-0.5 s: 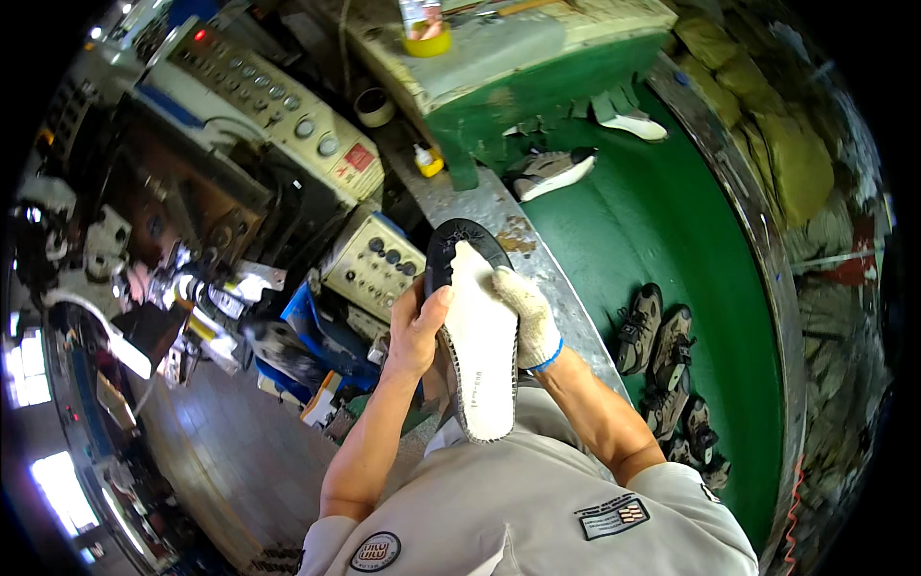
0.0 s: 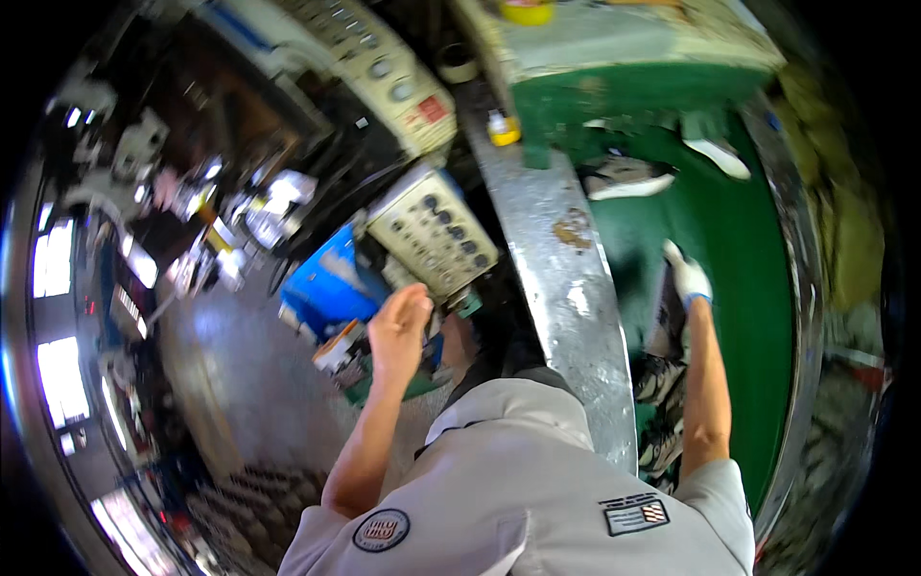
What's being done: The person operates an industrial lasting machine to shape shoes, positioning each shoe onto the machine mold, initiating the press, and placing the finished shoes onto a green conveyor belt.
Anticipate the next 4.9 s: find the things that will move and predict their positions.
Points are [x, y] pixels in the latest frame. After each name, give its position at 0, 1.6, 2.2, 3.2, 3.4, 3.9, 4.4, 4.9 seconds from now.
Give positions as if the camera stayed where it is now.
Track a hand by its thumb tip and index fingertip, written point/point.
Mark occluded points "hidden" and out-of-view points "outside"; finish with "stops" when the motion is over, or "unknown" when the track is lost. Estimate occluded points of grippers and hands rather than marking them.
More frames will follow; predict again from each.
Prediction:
grey-brown shoe with black toe: [666, 310] [688, 335] stops
grey-brown shoe with black toe: hidden [271, 307] [376, 272] [508, 304] [531, 295] [568, 286] [746, 376] [730, 378]
left hand: [419, 306]/[415, 293] [239, 355]/[246, 283] [268, 278]/[323, 269] [457, 238]/[481, 208] [413, 245]/[517, 201] [546, 256]/[573, 218] [468, 283]/[465, 272] [388, 321]/[384, 320]
right hand: [663, 246]/[673, 261] [315, 364]/[275, 312] [417, 387]/[415, 313] [571, 354]/[525, 326] [577, 355]/[545, 329] [610, 358]/[579, 325] [737, 392]/[746, 390] [693, 253]/[700, 268]

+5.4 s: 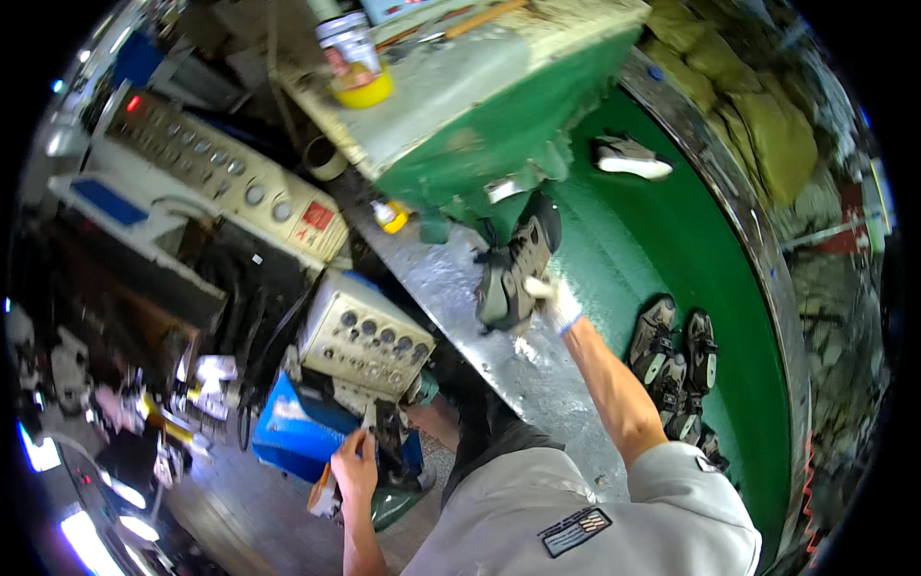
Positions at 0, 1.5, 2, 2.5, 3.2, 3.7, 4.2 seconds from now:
grey-brown shoe with black toe: [517, 265] [257, 432] [264, 423] [258, 425] hidden hidden hidden
grey-brown shoe with black toe: [632, 158] [632, 158] [632, 158] [632, 158] [632, 158] [643, 174] [603, 208]
left hand: [368, 436]/[364, 434] [249, 438]/[259, 426] [257, 431]/[267, 419] [252, 435]/[260, 420] [262, 458]/[254, 453] [254, 455]/[244, 454] [256, 458]/[244, 453]
right hand: [528, 284]/[521, 265] [247, 413]/[247, 412] [252, 403]/[254, 411] [247, 400]/[250, 409] [565, 270]/[558, 276] [636, 170]/[641, 187] [623, 244]/[586, 226]

